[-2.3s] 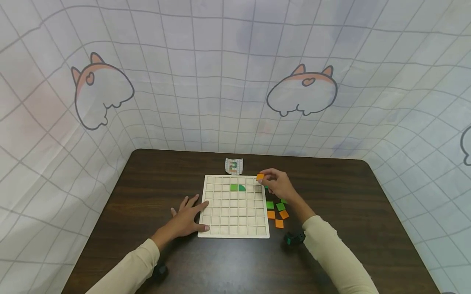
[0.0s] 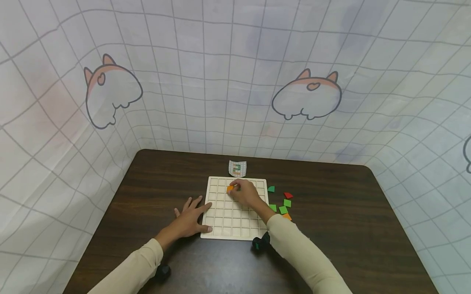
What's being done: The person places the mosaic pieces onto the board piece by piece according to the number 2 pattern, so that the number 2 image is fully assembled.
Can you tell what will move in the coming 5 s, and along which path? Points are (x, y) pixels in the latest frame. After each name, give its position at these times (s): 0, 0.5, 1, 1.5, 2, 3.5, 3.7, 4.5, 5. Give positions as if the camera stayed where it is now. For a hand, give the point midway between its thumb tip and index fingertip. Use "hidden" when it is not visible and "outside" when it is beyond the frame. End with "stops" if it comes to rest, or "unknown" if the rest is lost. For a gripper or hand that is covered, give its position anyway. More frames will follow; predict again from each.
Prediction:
right hand: (229, 187) (228, 186) (228, 187) (227, 187) (228, 187) (283, 201) stops

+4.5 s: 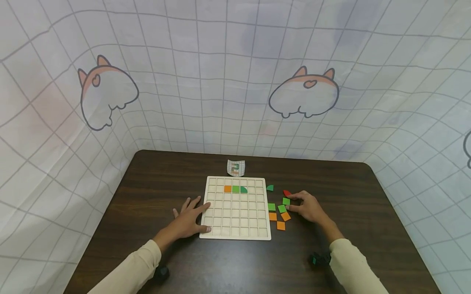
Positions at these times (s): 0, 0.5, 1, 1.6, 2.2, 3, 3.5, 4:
light green square tile: (286, 202) (286, 202) (287, 202) (291, 197) (284, 198) (265, 197) (254, 197) (249, 197)
right hand: (285, 200) (284, 200) (284, 200) (288, 197) (282, 196) (262, 196) (252, 195) (247, 195)

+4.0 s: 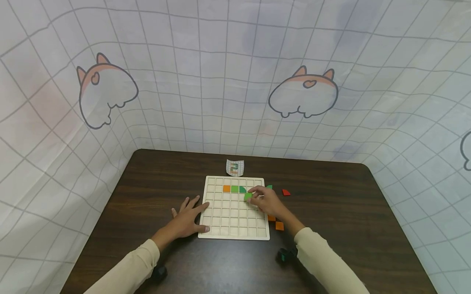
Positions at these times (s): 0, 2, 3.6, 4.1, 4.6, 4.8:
right hand: (246, 195) (242, 194) (268, 185) stops

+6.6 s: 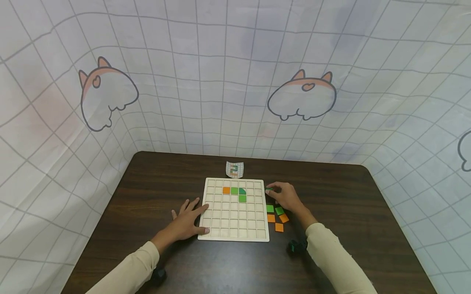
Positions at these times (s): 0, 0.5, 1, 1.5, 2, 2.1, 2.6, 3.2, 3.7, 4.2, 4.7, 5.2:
dark green quarter-circle tile: (268, 190) (264, 192) (259, 196) (252, 201) (246, 204) stops
right hand: (265, 188) (261, 191) (256, 195) (250, 199) (244, 202) stops

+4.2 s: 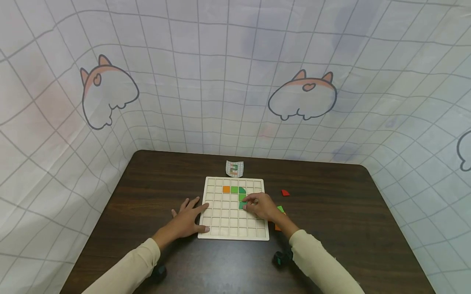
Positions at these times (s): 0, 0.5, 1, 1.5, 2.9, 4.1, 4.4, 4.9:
right hand: (242, 203) (242, 202) (241, 202) (240, 203) (275, 205) (278, 203) stops

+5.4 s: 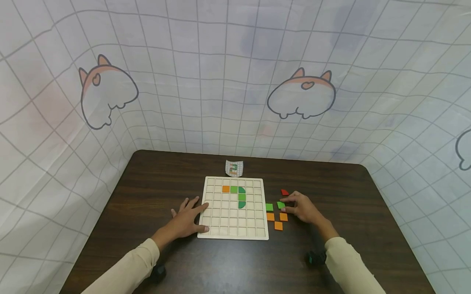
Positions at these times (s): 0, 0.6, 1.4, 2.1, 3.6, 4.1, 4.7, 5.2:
light green square tile: (281, 205) (283, 199) (276, 201) (264, 199) (241, 204) (237, 204) stops
right hand: (279, 203) (280, 198) (273, 199) (262, 198) (240, 202) (235, 202) stops

